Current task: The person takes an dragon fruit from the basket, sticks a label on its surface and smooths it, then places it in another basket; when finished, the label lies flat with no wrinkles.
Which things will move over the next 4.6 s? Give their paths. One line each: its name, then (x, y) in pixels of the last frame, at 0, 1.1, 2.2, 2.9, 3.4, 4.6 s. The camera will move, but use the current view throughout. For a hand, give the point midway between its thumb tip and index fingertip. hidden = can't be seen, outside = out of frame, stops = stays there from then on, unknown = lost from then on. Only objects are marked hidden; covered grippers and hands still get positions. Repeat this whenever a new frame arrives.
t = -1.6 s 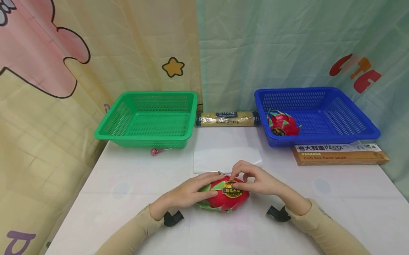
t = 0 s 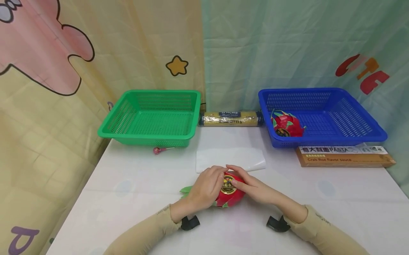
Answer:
red dragon fruit: (226, 190) (226, 193) (226, 194) (226, 192) (229, 193) (326, 120)
round black and gold label: (228, 185) (228, 188) (229, 191) (229, 187) (233, 189) (338, 120)
left hand: (226, 174) (232, 185) (224, 177) (228, 178) (227, 180) (267, 133)
right hand: (227, 176) (226, 176) (225, 179) (227, 178) (232, 190) (339, 121)

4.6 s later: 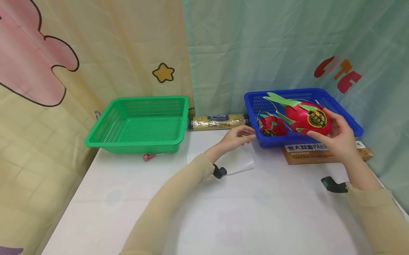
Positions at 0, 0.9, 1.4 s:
round black and gold label: (317, 118) (303, 116) (301, 123)
right hand: (318, 120) (308, 118) (306, 122)

